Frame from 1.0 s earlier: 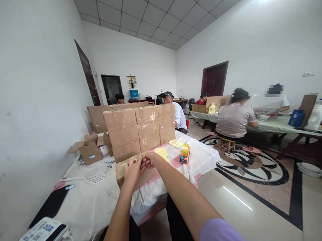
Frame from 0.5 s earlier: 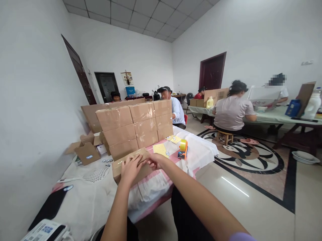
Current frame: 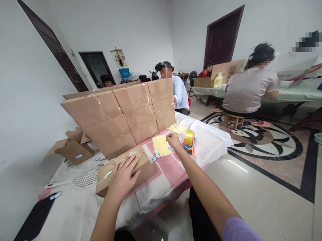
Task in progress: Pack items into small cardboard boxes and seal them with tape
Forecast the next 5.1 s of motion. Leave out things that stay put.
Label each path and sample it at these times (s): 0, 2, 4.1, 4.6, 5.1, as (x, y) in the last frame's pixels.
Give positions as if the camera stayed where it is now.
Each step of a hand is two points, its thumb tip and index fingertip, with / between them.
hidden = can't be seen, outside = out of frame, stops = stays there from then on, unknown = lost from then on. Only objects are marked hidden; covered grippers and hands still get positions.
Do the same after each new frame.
small blue and white sticker: hidden (150, 174) (152, 158) stops
left hand: (136, 170)/(139, 158) (152, 167)/(151, 176) (171, 151)/(170, 150) (166, 152)/(165, 151) unknown
right hand: (168, 141)/(166, 141) (154, 170)/(155, 172) unknown

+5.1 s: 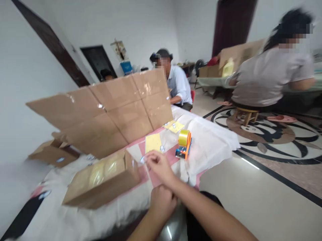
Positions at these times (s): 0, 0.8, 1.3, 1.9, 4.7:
taped cardboard box: (102, 179) (102, 179) (102, 179) (91, 182) (181, 110)
small blue and white sticker: (133, 163) (132, 162) (132, 162) (125, 171) hidden
right hand: (144, 159)/(144, 160) (135, 162)/(135, 157) (134, 161)/(134, 157) (131, 176)/(133, 174) (192, 130)/(194, 126)

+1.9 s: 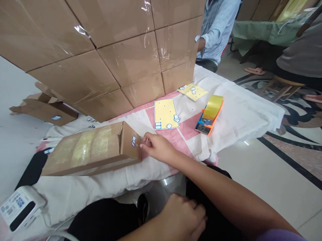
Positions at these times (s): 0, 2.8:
taped cardboard box: (93, 149) (213, 67)
left hand: (205, 219)/(198, 217) (171, 158)/(184, 153)
right hand: (141, 147)/(143, 144) (221, 99)/(223, 94)

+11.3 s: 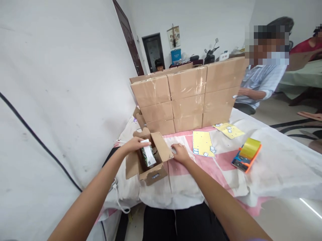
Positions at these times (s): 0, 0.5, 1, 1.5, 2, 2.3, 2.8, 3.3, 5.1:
small cardboard box with flaps: (149, 161) (149, 161) (149, 161) (151, 161) (158, 167) (160, 171) (157, 176) (160, 178) (159, 176)
dark packet with white label: (148, 155) (149, 158) (150, 161) (163, 172) (163, 172) (163, 172) (163, 172) (163, 172) hidden
right hand: (170, 152)/(171, 148) (171, 152)/(171, 148) (172, 152)/(171, 148) (174, 150)/(173, 150) (213, 148)/(209, 144) (207, 154)/(202, 153) (184, 161)/(181, 148) (179, 156)/(176, 157) (246, 153)/(262, 147)

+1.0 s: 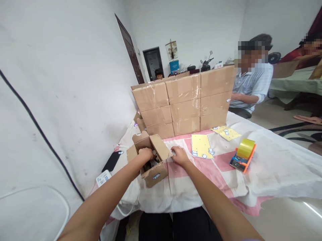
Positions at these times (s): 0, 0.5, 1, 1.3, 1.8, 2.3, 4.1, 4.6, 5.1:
small cardboard box with flaps: (151, 163) (151, 164) (158, 170) (160, 173) (157, 176) (160, 178) (159, 175) (159, 178) (158, 178)
orange tape dispenser with yellow roll: (243, 155) (243, 155) (243, 155) (243, 155) (243, 155) (243, 155) (241, 154) (223, 165) (201, 180)
dark packet with white label: (149, 163) (162, 173) (162, 173) (162, 173) (162, 173) (162, 173) hidden hidden hidden
left hand: (156, 154)/(152, 153) (141, 148)/(139, 144) (138, 168)/(138, 174) (138, 170)/(141, 174) (118, 180)/(131, 171) (120, 186)/(137, 170) (169, 180)/(167, 169) (177, 194)/(182, 189) (196, 194)/(199, 194)
right hand: (172, 155)/(171, 151) (173, 153)/(173, 153) (211, 148)/(207, 146) (205, 154)/(200, 154) (183, 161)/(180, 149) (178, 156)/(175, 157) (241, 152)/(256, 146) unknown

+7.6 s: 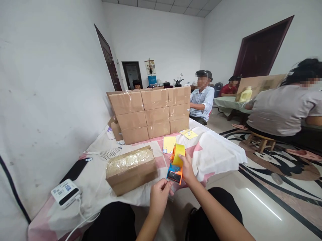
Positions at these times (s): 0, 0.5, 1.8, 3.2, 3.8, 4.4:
orange tape dispenser with yellow roll: (177, 164) (178, 164) (166, 171) (187, 153) (182, 152) (182, 152)
strip of clear tape: (171, 189) (170, 186) hidden (148, 172) (150, 169) (132, 154)
left hand: (172, 180)/(171, 192) (173, 181)/(171, 184) (162, 190)/(166, 197) (151, 176)/(151, 167) (149, 178)/(147, 172) (137, 168)/(137, 160)
right hand: (179, 154)/(177, 151) (180, 153)/(180, 149) (171, 155)/(171, 154) (188, 146)/(190, 143) (156, 169)/(155, 172) (136, 156)/(140, 153)

